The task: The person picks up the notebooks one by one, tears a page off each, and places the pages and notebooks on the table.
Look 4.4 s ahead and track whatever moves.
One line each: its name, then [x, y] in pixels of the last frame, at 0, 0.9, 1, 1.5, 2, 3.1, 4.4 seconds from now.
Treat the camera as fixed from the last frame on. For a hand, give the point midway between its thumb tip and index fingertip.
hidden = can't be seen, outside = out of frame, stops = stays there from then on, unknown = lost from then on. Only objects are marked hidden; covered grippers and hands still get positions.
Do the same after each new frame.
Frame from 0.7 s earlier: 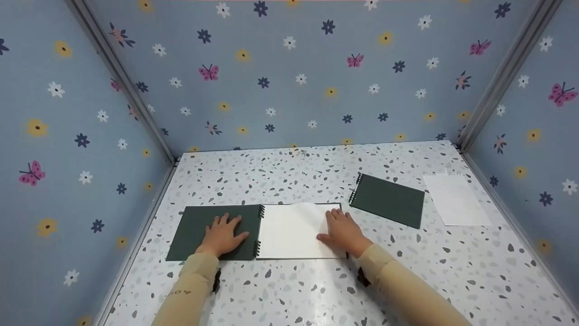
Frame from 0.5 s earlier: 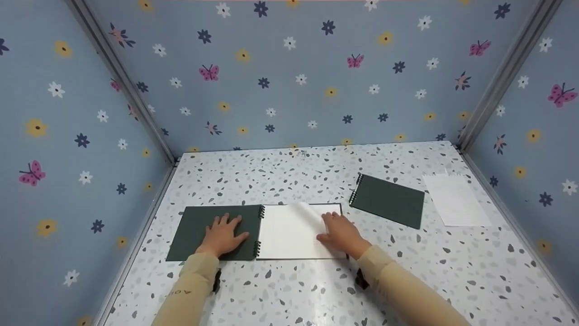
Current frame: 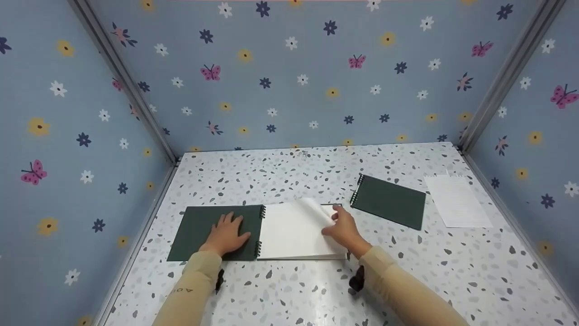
large white notebook page: [299, 230] [303, 225] [304, 225] [302, 230] [302, 230] [304, 232] [374, 248]
left hand: [239, 220] [251, 217] [251, 217] [251, 217] [251, 217] [251, 217] [239, 215]
right hand: [321, 214] [327, 216] [329, 217] [331, 224] [330, 227] [334, 235] [397, 242]

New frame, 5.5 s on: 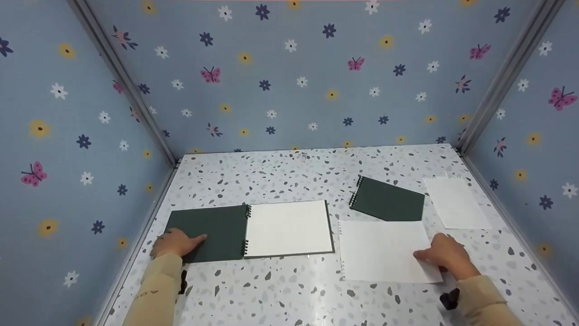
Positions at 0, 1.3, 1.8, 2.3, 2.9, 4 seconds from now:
large dark green spiral notebook: [247, 231] [253, 227] [277, 228] [286, 223] [289, 226] [268, 225]
large white notebook page: [387, 251] [385, 251] [385, 251] [385, 251] [385, 251] [363, 254]
left hand: [182, 229] [180, 180] [231, 189] [280, 223] [289, 239] [253, 230]
right hand: [418, 251] [413, 238] [377, 214] [328, 208] [329, 225] [337, 251]

